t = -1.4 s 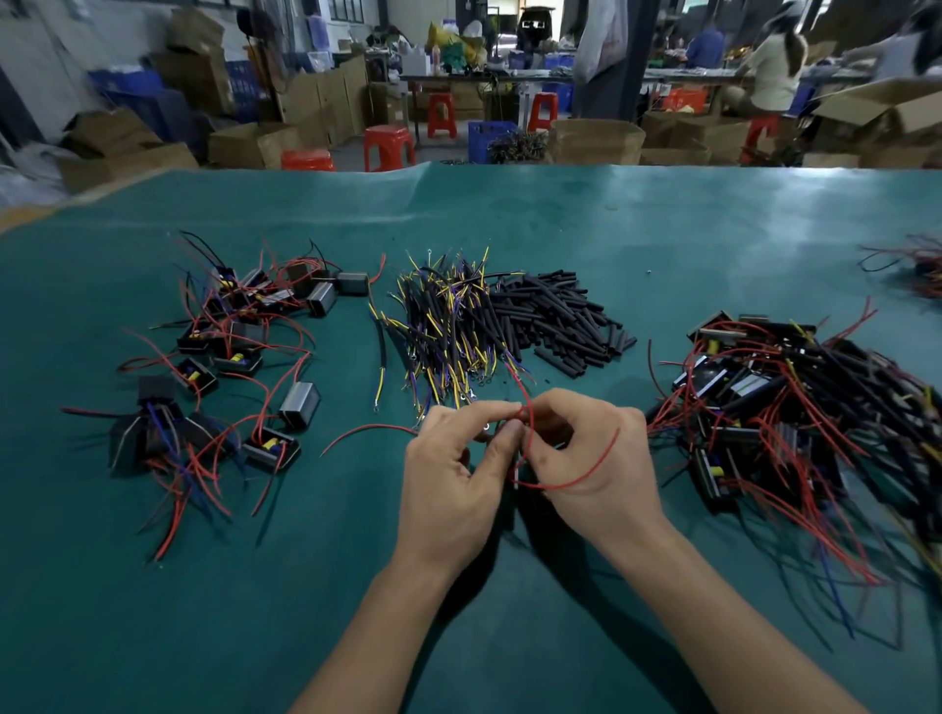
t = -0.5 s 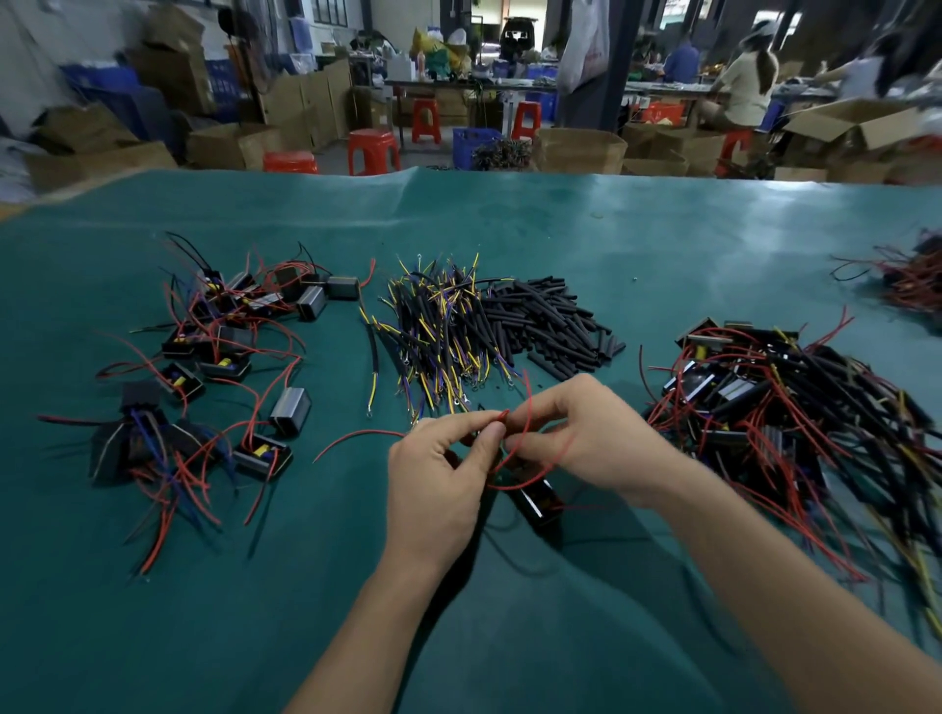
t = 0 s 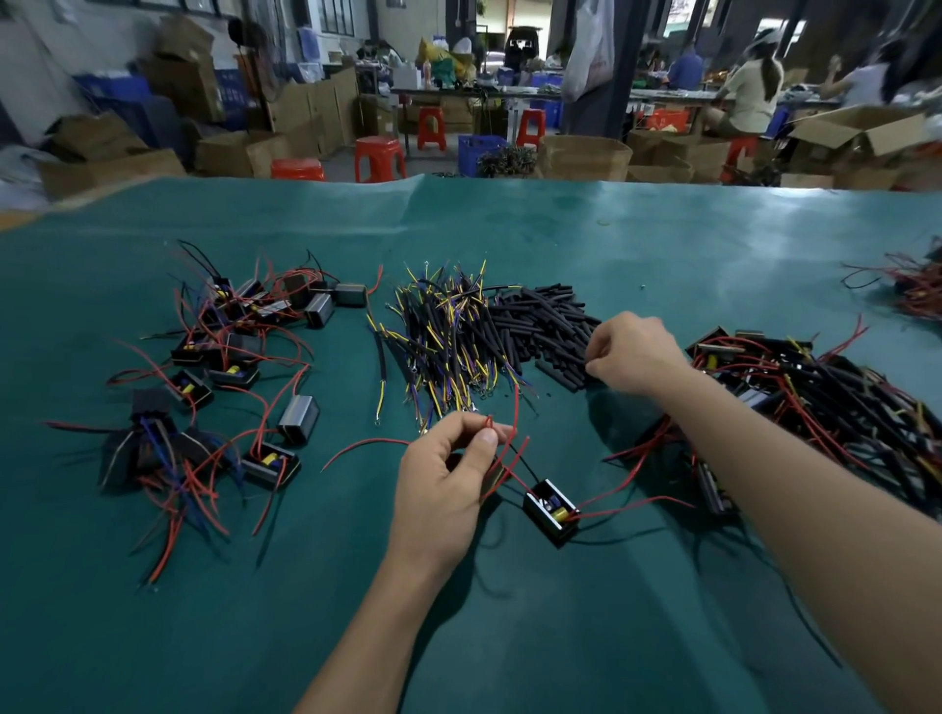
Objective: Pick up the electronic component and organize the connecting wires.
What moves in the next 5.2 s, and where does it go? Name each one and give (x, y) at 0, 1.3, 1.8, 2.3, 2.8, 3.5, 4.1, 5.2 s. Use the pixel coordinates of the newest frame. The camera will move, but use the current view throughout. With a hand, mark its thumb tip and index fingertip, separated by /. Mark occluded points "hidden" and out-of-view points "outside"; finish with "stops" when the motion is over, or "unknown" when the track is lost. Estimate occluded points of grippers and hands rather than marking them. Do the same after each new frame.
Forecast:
black and silver electronic component with red wires: (551, 509) (566, 526) (575, 535) (581, 540) (578, 539) (571, 536) (565, 535) (560, 536)
short black heat-shrink sleeve: hidden (556, 371) (551, 408) (561, 409) (553, 423) (544, 434) (558, 418) (545, 425)
left hand: (487, 432)/(504, 440) (514, 446)/(529, 451) (525, 453)/(531, 445) (556, 436)/(556, 431) (551, 435)/(550, 434) (539, 438)/(543, 442) (541, 432)/(542, 429) (526, 426)/(533, 440)
right hand: (595, 362)/(588, 368) (543, 395)/(566, 385) (544, 428)/(537, 405) (562, 403)/(567, 397) (556, 412)/(562, 407) (548, 435)/(566, 431) (561, 404)/(572, 399) (549, 414)/(569, 420)

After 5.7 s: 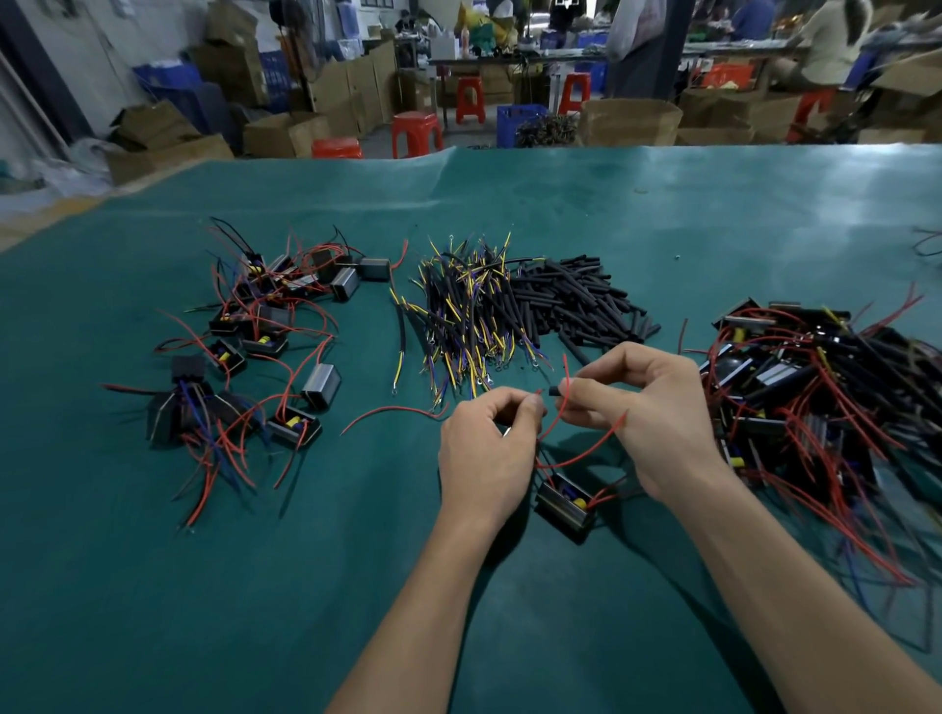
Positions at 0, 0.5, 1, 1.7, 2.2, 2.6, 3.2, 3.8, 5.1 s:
black and silver electronic component with red wires: (565, 504) (565, 506) (568, 512) (570, 511) (579, 525) (584, 532) (586, 540) (585, 535) (587, 545)
short black heat-shrink sleeve: (555, 392) (553, 391) (561, 395) (561, 409) (555, 412) hidden hidden hidden (564, 430)
left hand: (536, 395)/(545, 410) (547, 403)/(549, 408) (559, 409)/(558, 403) (540, 433)/(561, 414) (560, 437)/(554, 398) (567, 432)/(560, 428) (575, 445)/(563, 438) (567, 449)/(557, 447) (574, 448)/(561, 433)
right hand: (562, 384)/(581, 389) (559, 385)/(578, 381) (560, 383)/(578, 376) (563, 405)/(579, 388) (551, 410)/(568, 389) (555, 413)/(572, 387) (560, 432)/(567, 398) (561, 437)/(565, 405) (570, 432)/(567, 409)

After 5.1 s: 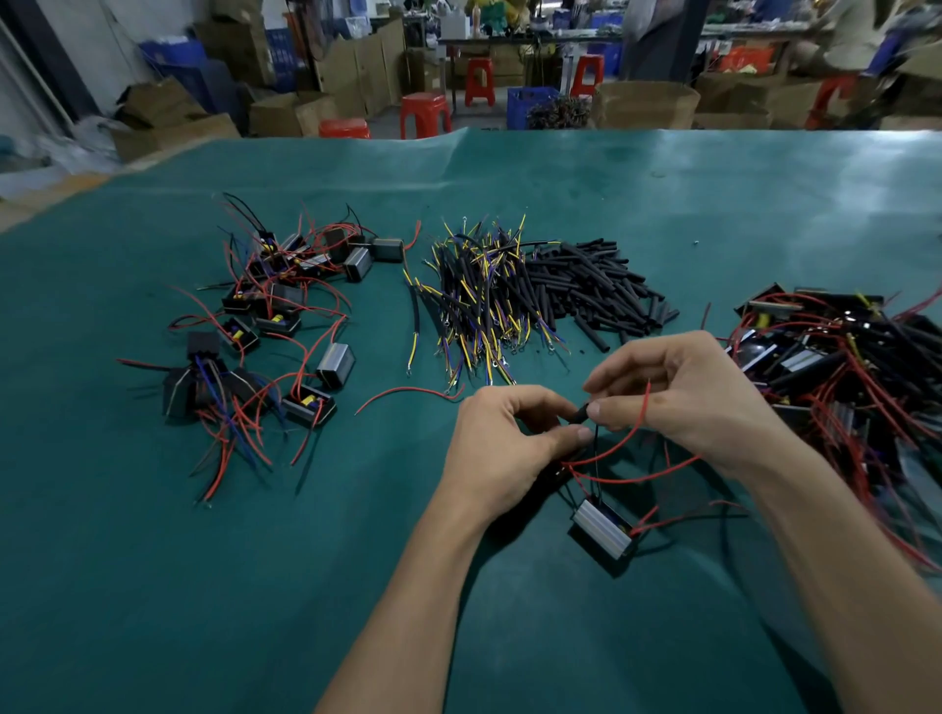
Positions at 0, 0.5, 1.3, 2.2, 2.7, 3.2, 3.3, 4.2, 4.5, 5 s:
black and silver electronic component with red wires: (605, 529) (583, 506) (588, 481) (592, 497) (593, 500) (594, 497) (594, 498) (593, 500) (594, 508) (577, 488)
short black heat-shrink sleeve: (583, 414) (556, 389) (542, 381) (560, 395) (567, 398) (566, 395) (568, 395) (569, 400) (573, 399) (579, 396)
left hand: (592, 432)/(579, 417) (563, 407)/(558, 399) (546, 391)/(540, 382) (562, 403)/(564, 400) (574, 403)/(574, 394) (571, 401)/(572, 395) (570, 400)/(568, 394) (576, 405)/(570, 393) (577, 402)/(577, 394) (582, 404)/(584, 402)
right hand: (589, 416)/(588, 392) (565, 455)/(577, 432) (562, 435)/(576, 444) (570, 393)/(567, 392) (579, 396)/(579, 399) (578, 387)/(581, 397) (581, 382)/(583, 393) (574, 405)/(583, 406) (578, 389)/(572, 400) (597, 364)/(597, 384)

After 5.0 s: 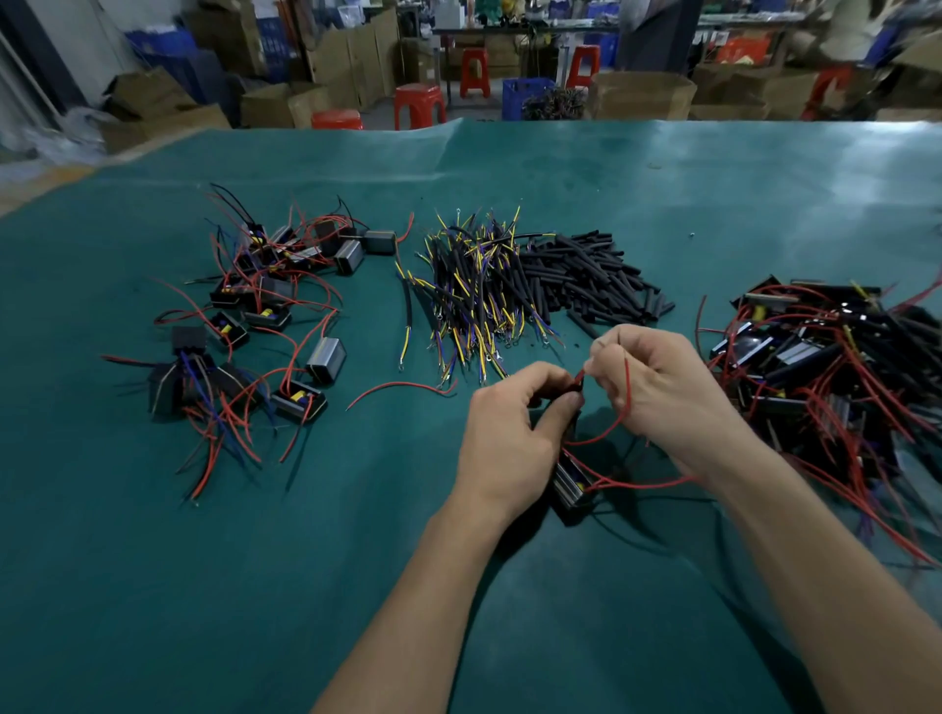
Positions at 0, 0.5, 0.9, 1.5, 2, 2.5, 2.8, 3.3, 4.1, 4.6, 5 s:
black and silver electronic component with red wires: (571, 483) (568, 496) (570, 496) (572, 499) (572, 499) (571, 497) (569, 497) (564, 496) (549, 504) (541, 498) (540, 498)
short black heat-shrink sleeve: (572, 390) (579, 387) (643, 285) hidden hidden hidden hidden hidden hidden hidden hidden
short black heat-shrink sleeve: hidden hidden hidden hidden (614, 347) (615, 355) (607, 328) (589, 372) (583, 381) stops
left hand: (576, 398)/(578, 396) (576, 407)/(563, 409) (584, 405)/(568, 408) (580, 407)/(567, 403) (577, 408)/(566, 401) (580, 409)/(569, 400) (574, 408)/(560, 404) (575, 405)/(572, 395) (568, 403)/(562, 389) (563, 398)/(570, 392) (565, 396)/(573, 391)
right hand: (591, 358)/(591, 377) (583, 384)/(580, 372) (656, 287)/(638, 283) (607, 295)/(623, 306) (631, 311)/(629, 315) (622, 362)/(626, 352) (601, 356)/(586, 325) (589, 368)/(588, 354) (583, 375)/(585, 360) (585, 373)/(591, 361) (585, 374)/(593, 364)

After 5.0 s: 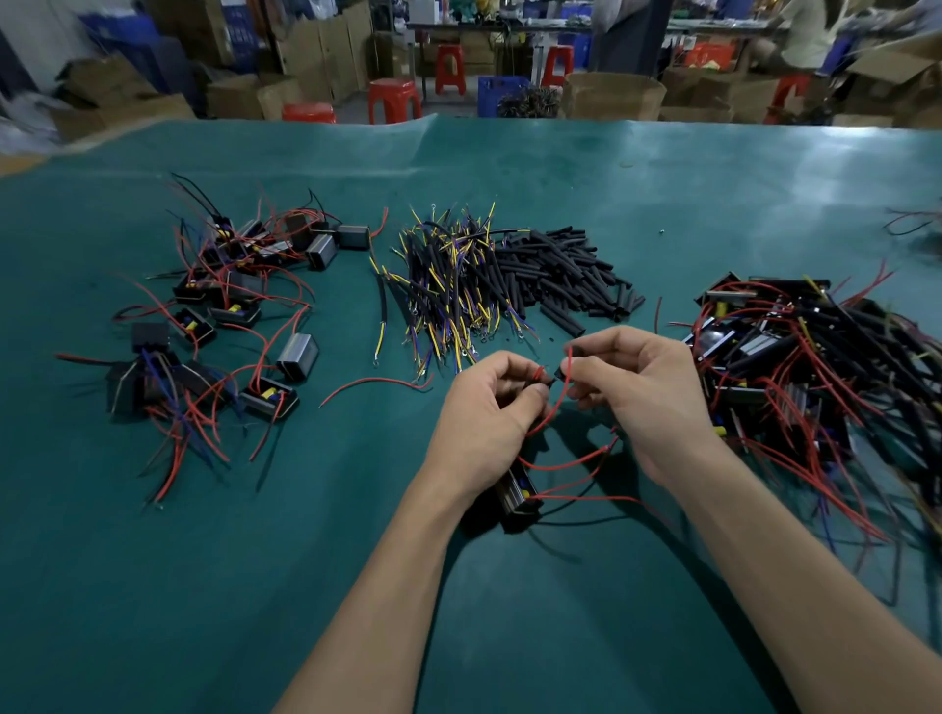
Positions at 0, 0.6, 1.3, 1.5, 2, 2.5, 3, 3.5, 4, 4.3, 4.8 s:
black and silver electronic component with red wires: (517, 490) (520, 490) (543, 472) (547, 470) (549, 467) (552, 468) (539, 473) (540, 471) (542, 470) (545, 475) (546, 478)
short black heat-shrink sleeve: (561, 374) (551, 379) (558, 373) (559, 377) (549, 383) (545, 385) (536, 381) (543, 386) (537, 390) (542, 391) (545, 399)
left hand: (540, 389)/(548, 384) (539, 394)/(540, 384) (549, 404)/(549, 378) (563, 407)/(548, 387) (549, 408)/(542, 398) (546, 403)/(543, 389) (541, 389)/(541, 382) (541, 394)/(544, 391) (544, 394)/(546, 394) (545, 394)/(547, 393) (552, 402)/(552, 397)
right hand: (560, 366)/(567, 356) (553, 376)/(563, 364) (569, 359)/(576, 349) (565, 358)/(575, 345) (554, 383)/(557, 371) (552, 374)/(548, 373) (557, 374)/(557, 374) (571, 379)/(570, 384) (558, 380)/(560, 376) (566, 381)/(573, 384) (580, 392)/(579, 399)

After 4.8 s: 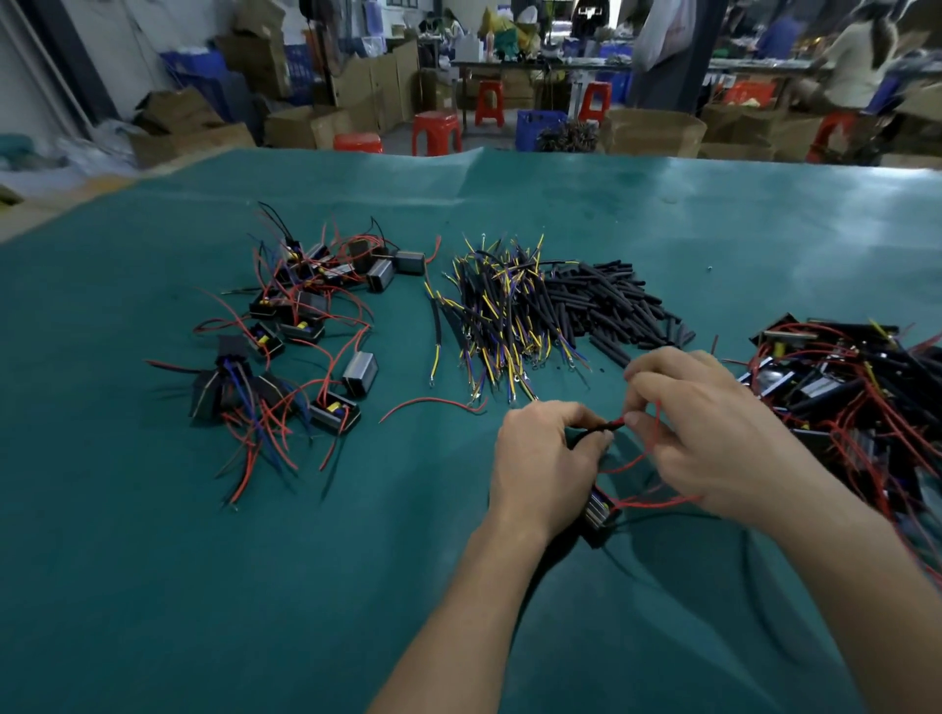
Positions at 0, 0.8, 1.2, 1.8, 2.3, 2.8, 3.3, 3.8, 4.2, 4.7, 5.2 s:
short black heat-shrink sleeve: (598, 428) (591, 429) (586, 416) (584, 415) stops
black cable with yellow and purple leads: hidden (512, 318) (641, 291) (693, 432) (669, 443) (649, 437) (656, 459) (650, 459) (638, 462) stops
left hand: (607, 432)/(606, 427) (600, 428)/(601, 419) (593, 428)/(597, 412) (588, 427)/(597, 415) (581, 422)/(591, 418) (578, 422)/(582, 419) (580, 422)/(593, 403) (581, 419)/(597, 400) (587, 417)/(597, 403) stops
right hand: (636, 425)/(635, 431) (495, 304)/(509, 302) (605, 254)/(592, 248) (654, 362)/(651, 353) (645, 376)/(662, 372) (658, 356)/(659, 363) (630, 388)/(629, 396) (634, 392)/(639, 397) (623, 396)/(628, 398) (645, 395)/(634, 386) (639, 400)/(615, 378)

